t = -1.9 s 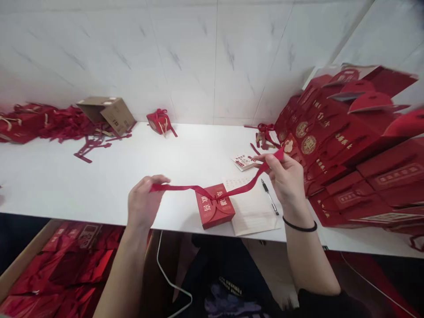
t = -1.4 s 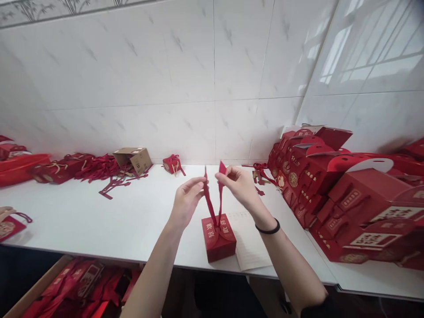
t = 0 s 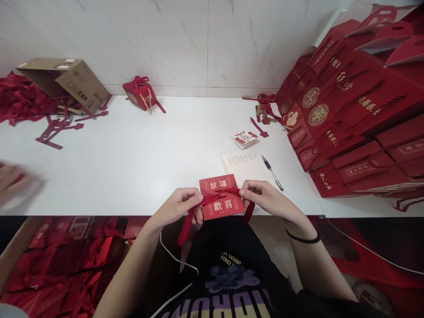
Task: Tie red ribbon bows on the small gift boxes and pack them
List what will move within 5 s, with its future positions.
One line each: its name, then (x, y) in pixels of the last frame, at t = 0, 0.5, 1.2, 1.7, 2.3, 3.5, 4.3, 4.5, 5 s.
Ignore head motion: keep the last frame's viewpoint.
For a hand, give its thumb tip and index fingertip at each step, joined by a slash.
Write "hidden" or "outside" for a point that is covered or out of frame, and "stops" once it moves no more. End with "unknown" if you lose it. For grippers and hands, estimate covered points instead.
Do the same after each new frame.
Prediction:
left hand: (206, 196)/(199, 209) (201, 196)/(195, 206) (203, 202)/(202, 204) (204, 198)/(207, 197) (203, 185)/(214, 187) (216, 193)/(220, 193) (213, 186)/(222, 200) (212, 186)/(221, 199) (201, 191)/(209, 195)
right hand: (238, 191)/(245, 201) (240, 191)/(250, 199) (224, 189)/(219, 191) (226, 190)/(217, 189) (221, 189)/(214, 187) (223, 190)/(224, 191) (230, 197)/(227, 194) (232, 193)/(226, 196) (245, 196)/(238, 196)

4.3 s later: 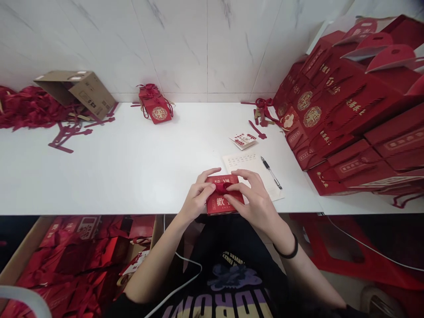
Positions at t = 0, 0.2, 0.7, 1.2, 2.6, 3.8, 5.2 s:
left hand: (214, 183)/(222, 197) (213, 184)/(221, 196) (203, 188)/(210, 192) (210, 200)/(214, 201) (206, 188)/(199, 200) (220, 191)/(222, 191) (223, 190)/(223, 193)
right hand: (230, 193)/(227, 191) (232, 189)/(226, 192) (244, 192)/(238, 192) (229, 191)/(237, 201) (236, 188)/(242, 197) (205, 172)/(208, 176) (222, 163)/(226, 159)

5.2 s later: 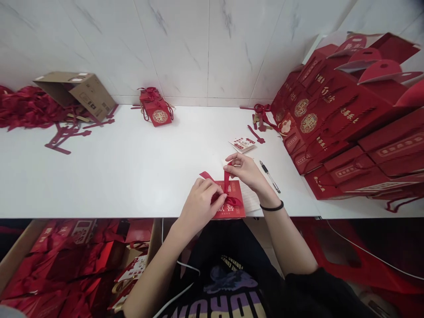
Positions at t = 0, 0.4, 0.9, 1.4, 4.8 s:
red gift box with gold characters on its lid and a ribbon: (227, 200) (227, 200) (225, 200) (226, 200) outside
left hand: (223, 194)/(223, 197) (224, 194)/(224, 198) (208, 195)/(203, 198) (211, 194)/(204, 205) outside
right hand: (223, 167)/(226, 162) (225, 164)/(227, 161) (232, 214)/(233, 197) (236, 193)/(246, 203) unknown

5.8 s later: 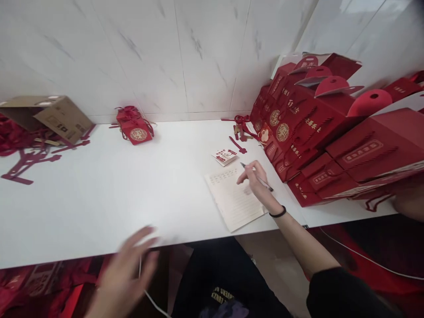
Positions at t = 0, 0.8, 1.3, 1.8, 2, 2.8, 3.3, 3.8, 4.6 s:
red gift box with plain lid, round gold emblem and ribbon: (136, 130) (136, 130) (136, 130) (136, 130) (136, 130) (136, 130) (131, 130) (159, 154) (196, 210)
black and clear pen: (257, 177) (242, 169) (241, 168) (242, 169) (243, 168) (255, 160) (253, 160) (254, 161) (229, 199)
right hand: (247, 165)/(250, 171) (227, 171)/(234, 177) (228, 174)/(237, 178) (230, 174)/(238, 178) (231, 174)/(239, 177) (240, 155)/(240, 161) (237, 154)/(235, 162) (238, 154)/(235, 163) (212, 187)/(217, 190)

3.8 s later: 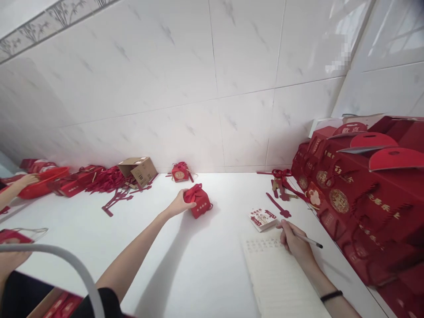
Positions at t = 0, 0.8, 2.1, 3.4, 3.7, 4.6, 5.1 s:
red gift box with plain lid, round gold emblem and ribbon: (198, 201) (226, 285) (231, 298) (229, 290) (232, 289) (240, 311) outside
black and clear pen: (302, 236) (264, 287) (289, 309) (339, 294) (319, 272) stops
left hand: (196, 203)/(189, 190) (208, 276)/(203, 290) outside (163, 259)/(158, 251) (209, 278)/(211, 259) (219, 307)/(213, 312) (225, 282)/(220, 290)
right hand: (279, 219)/(277, 228) (245, 263)/(252, 268) (268, 275)/(275, 280) (321, 273)/(327, 266) (310, 268)/(300, 255) (257, 317)/outside outside

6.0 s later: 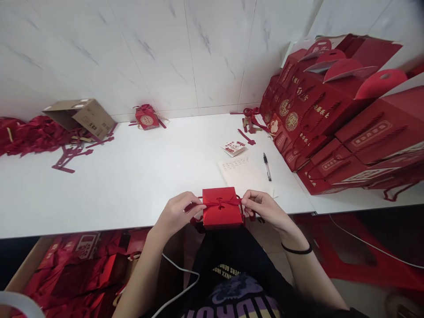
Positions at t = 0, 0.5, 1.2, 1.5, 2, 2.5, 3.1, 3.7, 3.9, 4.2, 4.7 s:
left hand: (202, 204)/(199, 209) (194, 210)/(197, 212) (206, 212)/(196, 218) (205, 213)/(197, 218) (202, 211)/(193, 216) (202, 209)/(198, 218) (199, 223)/(194, 227) (208, 223)/(201, 216) (208, 217)/(200, 221) (204, 211)/(197, 218) (218, 207)/(214, 211)
right hand: (240, 199)/(245, 207) (238, 203)/(245, 210) (234, 203)/(242, 210) (236, 203)/(243, 209) (238, 204)/(244, 210) (227, 207)/(227, 211) (219, 201)/(214, 203) (222, 200)/(212, 197) (222, 201)/(212, 199) (221, 201)/(216, 199) (220, 203)/(221, 197)

